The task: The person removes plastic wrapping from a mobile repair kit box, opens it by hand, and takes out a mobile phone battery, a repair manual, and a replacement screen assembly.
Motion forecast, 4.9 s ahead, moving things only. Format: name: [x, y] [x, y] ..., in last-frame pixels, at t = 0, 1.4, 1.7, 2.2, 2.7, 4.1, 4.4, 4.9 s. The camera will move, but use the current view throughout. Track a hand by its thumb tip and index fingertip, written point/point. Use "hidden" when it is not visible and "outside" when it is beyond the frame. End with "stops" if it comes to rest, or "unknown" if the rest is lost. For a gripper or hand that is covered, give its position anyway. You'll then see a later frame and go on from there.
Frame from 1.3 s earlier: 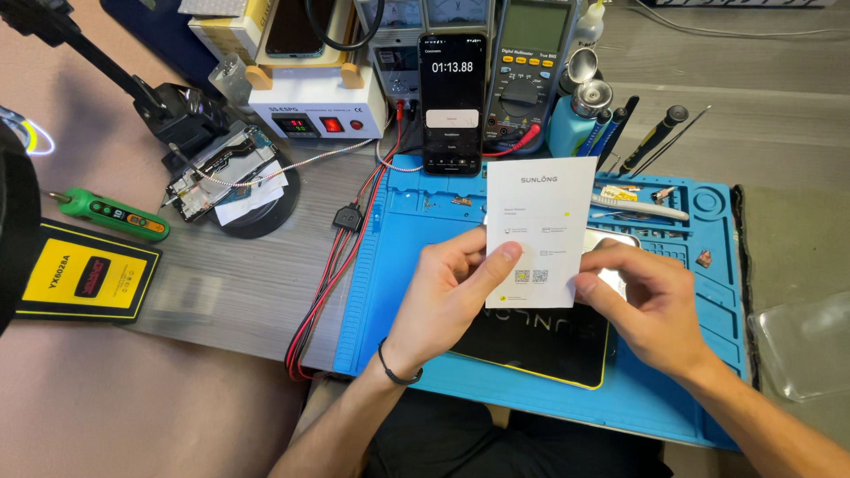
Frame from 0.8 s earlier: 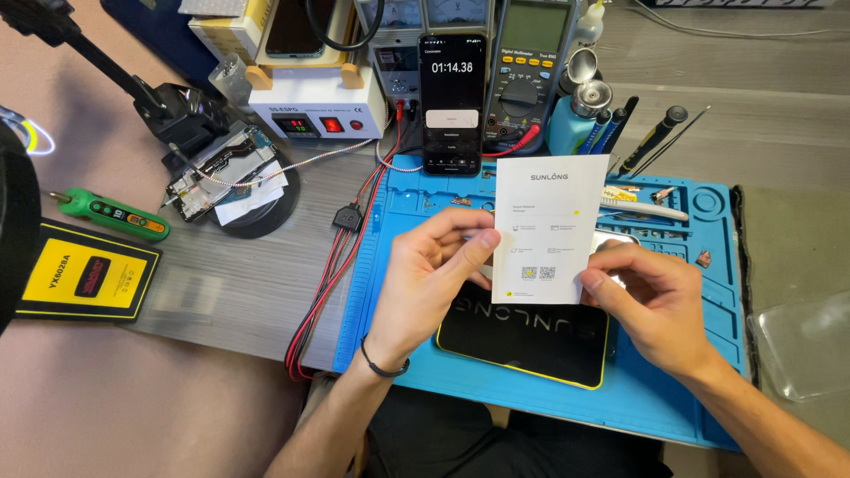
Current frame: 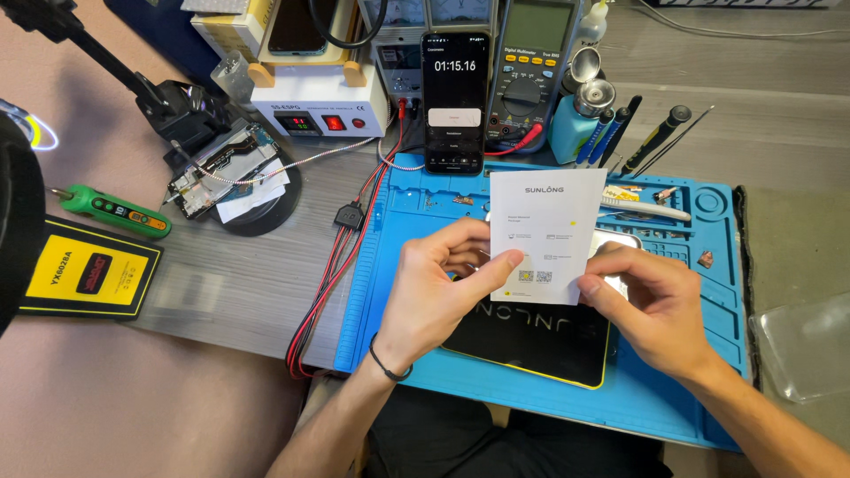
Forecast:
white Sunlong paper manual: [543, 238] [561, 255] [577, 240] [560, 255] [555, 255] [533, 257] stops
left hand: [517, 258]/[511, 250] [536, 285]/[537, 252] [486, 376]/[520, 303] [484, 361]/[502, 299] [483, 354]/[496, 307] [518, 332]/[510, 331] [516, 320]/[510, 324] [517, 366]/[508, 320]
right hand: [584, 285]/[577, 282] [607, 254]/[606, 244] [654, 224]/[624, 219] [582, 241]/[593, 212] [563, 267]/[572, 235] [553, 298]/[551, 282] [555, 323]/[550, 306] [549, 325]/[549, 310]

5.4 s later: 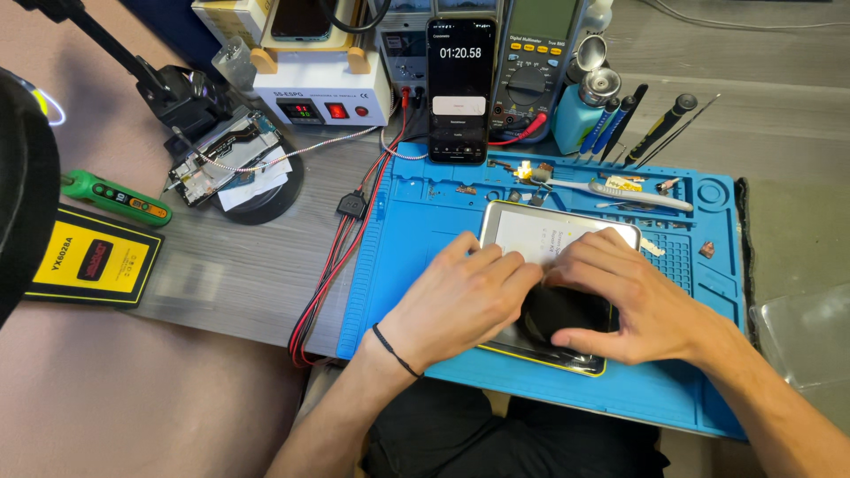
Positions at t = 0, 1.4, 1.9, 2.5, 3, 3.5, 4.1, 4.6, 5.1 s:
black Sunlong foam insert: [551, 312] [549, 243] [555, 245] stops
left hand: [520, 292]/[520, 285] [509, 348]/[522, 302] [513, 338]/[507, 316] [506, 326]/[501, 332] [510, 323]/[512, 338] [510, 347]/[519, 310] [512, 329]/[519, 315] [503, 329]/[502, 342] [511, 316]/[499, 338]
right hand: [551, 338]/[548, 290] [581, 239]/[587, 233] [572, 254]/[580, 253] [565, 270]/[569, 267] [552, 334]/[552, 294] [546, 381]/[533, 300] [554, 377]/[545, 297] [548, 368]/[549, 313] [537, 351]/[545, 339]

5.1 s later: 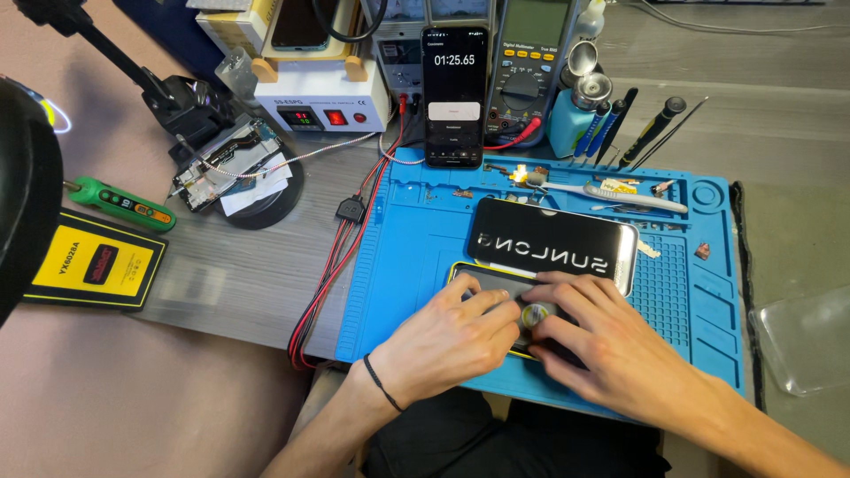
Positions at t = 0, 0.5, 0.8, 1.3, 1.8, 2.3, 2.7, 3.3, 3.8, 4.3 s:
yellow-rimmed tin box base: [525, 315] [525, 315] [518, 317] [536, 316] [459, 284] [409, 273] [435, 280] [446, 285] [450, 288] [456, 283]
left hand: [506, 319]/[494, 341] [511, 330]/[502, 328] [436, 266]/[452, 246] [496, 321]/[499, 250] [421, 284]/[453, 219] [369, 249]/[418, 205] [386, 249]/[441, 213] [399, 257]/[444, 219] [407, 255]/[453, 220] [403, 257]/[459, 221]
right hand: [532, 354]/[540, 342] [521, 360]/[537, 330] [551, 381]/[564, 296] [565, 376]/[612, 273] [460, 354]/[493, 219] [432, 334]/[434, 261] [465, 337]/[476, 272] [472, 340]/[480, 286] [478, 342]/[487, 286] [482, 340]/[493, 285]

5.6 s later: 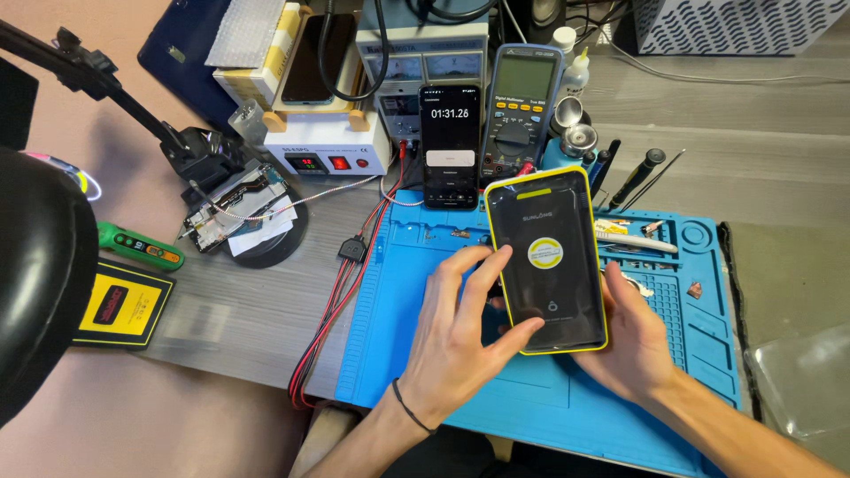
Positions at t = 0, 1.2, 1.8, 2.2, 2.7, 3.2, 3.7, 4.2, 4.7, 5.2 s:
yellow-rimmed tin box base: [546, 262] [493, 316] [500, 317] [500, 317] [503, 310] [508, 313] [508, 311] [512, 307] [515, 305] [508, 297]
replacement screen in clear bag: [546, 264] [491, 319] [491, 320] [491, 321] [489, 317] [489, 331] [484, 335] [470, 336] [472, 341] [490, 343]
left hand: [537, 320]/[505, 250] [440, 264]/[438, 267] [432, 267]/[441, 271] [433, 266]/[439, 270] [474, 288]/[440, 262] [478, 312]/[455, 283] [473, 320]/[445, 299] [462, 310]/[457, 296] [458, 300]/[460, 291] [468, 304]/[467, 297]
right hand: [606, 266]/[532, 258] [538, 318]/[499, 293] [538, 313]/[497, 295] [538, 312]/[497, 296] [540, 312]/[502, 297] [556, 336]/[523, 299] [554, 329]/[519, 300] [556, 327]/[522, 295] stops

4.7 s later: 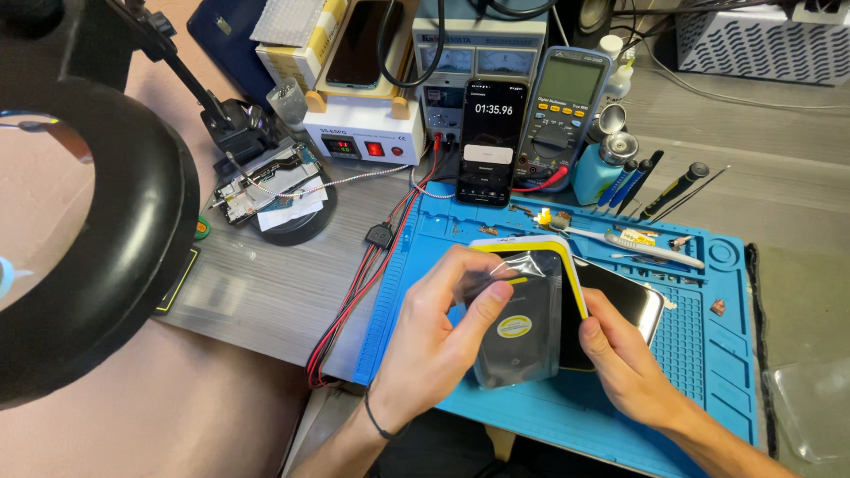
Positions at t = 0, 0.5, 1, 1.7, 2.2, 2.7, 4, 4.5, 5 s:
yellow-rimmed tin box base: [543, 301] [535, 290] [533, 291] [565, 314] [555, 317] [562, 319] [573, 293] [556, 289] [555, 272]
replacement screen in clear bag: [514, 328] [533, 332] [535, 336] [522, 355] [504, 376] [509, 376] [451, 357] [482, 339] [481, 332]
left hand: [504, 286]/[504, 279] [514, 292]/[511, 285] [514, 289]/[512, 289] [516, 295]/[516, 289] [518, 300]/[545, 301] [523, 304]/[548, 304] [492, 294]/[515, 311] [483, 256]/[505, 256] [458, 248]/[463, 254]
right hand: [586, 326]/[552, 288] [589, 325]/[551, 294] [585, 320]/[546, 301] [601, 340]/[543, 300] [607, 323]/[542, 293] [606, 324]/[540, 301] [655, 280]/[558, 286] [607, 286]/[562, 285] [576, 305]/[587, 265]

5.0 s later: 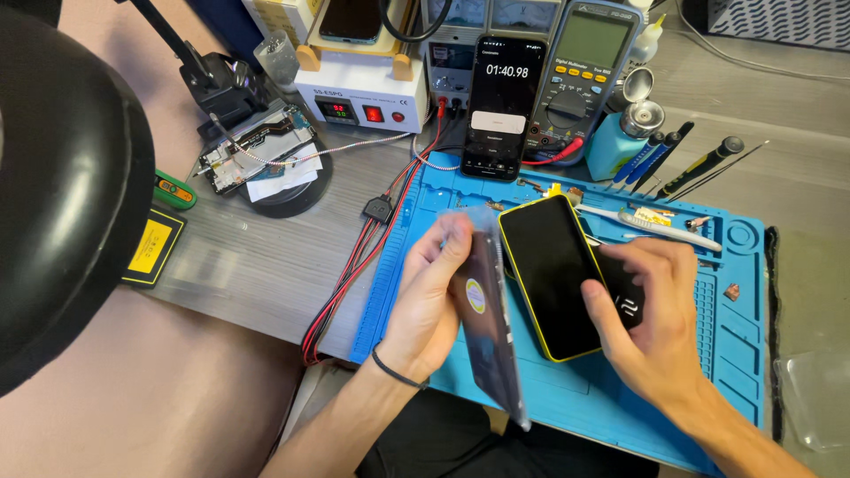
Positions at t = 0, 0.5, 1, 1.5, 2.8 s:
replacement screen in clear bag: [487, 319] [474, 353] [522, 280] [531, 277] [473, 243]
left hand: [465, 228]/[470, 234] [431, 234]/[501, 257] [468, 236]/[488, 265] [494, 260]/[520, 231] [451, 213]/[473, 190]
right hand: [589, 292]/[603, 248] [509, 414]/[523, 356] [552, 339]/[545, 302] [557, 332]/[551, 299] [587, 289]/[581, 260]

